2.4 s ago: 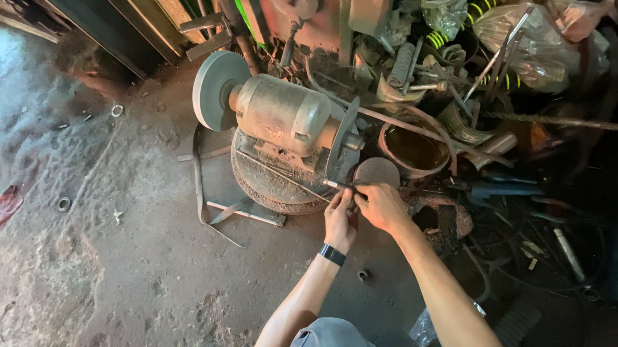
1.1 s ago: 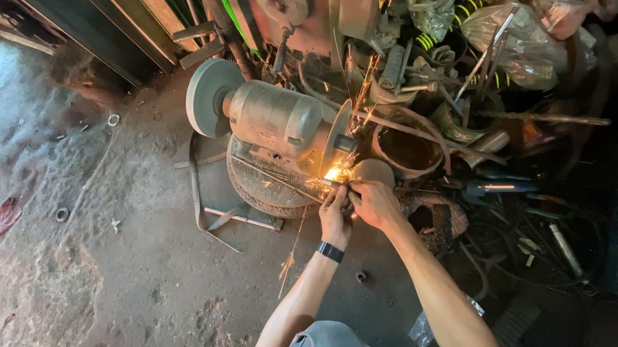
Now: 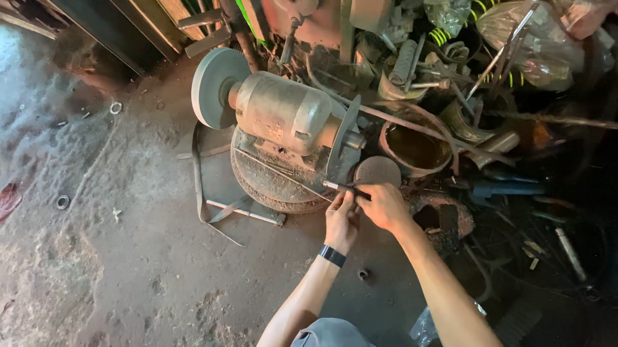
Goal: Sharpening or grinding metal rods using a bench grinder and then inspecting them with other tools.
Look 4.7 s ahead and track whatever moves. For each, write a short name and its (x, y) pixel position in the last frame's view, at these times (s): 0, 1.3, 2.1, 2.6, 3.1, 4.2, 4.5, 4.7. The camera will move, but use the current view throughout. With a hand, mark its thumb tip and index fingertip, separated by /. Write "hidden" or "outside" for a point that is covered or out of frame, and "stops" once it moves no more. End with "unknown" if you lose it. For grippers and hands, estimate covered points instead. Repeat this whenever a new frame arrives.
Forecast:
short dark metal rod with shiny ground tip: (347, 189) (343, 189) (347, 188) (367, 183) hidden (433, 150) (398, 177) (387, 189)
left hand: (347, 193)/(350, 190) (341, 189)/(342, 192) (345, 190)/(347, 187) (366, 217)/(367, 213) (411, 233)/(413, 230) (389, 220)/(397, 223) (386, 216)/(391, 213) (380, 210)/(388, 201)
right hand: (355, 196)/(356, 191) (351, 195)/(353, 192) (354, 194)/(359, 190) (371, 194)/(369, 191) unknown

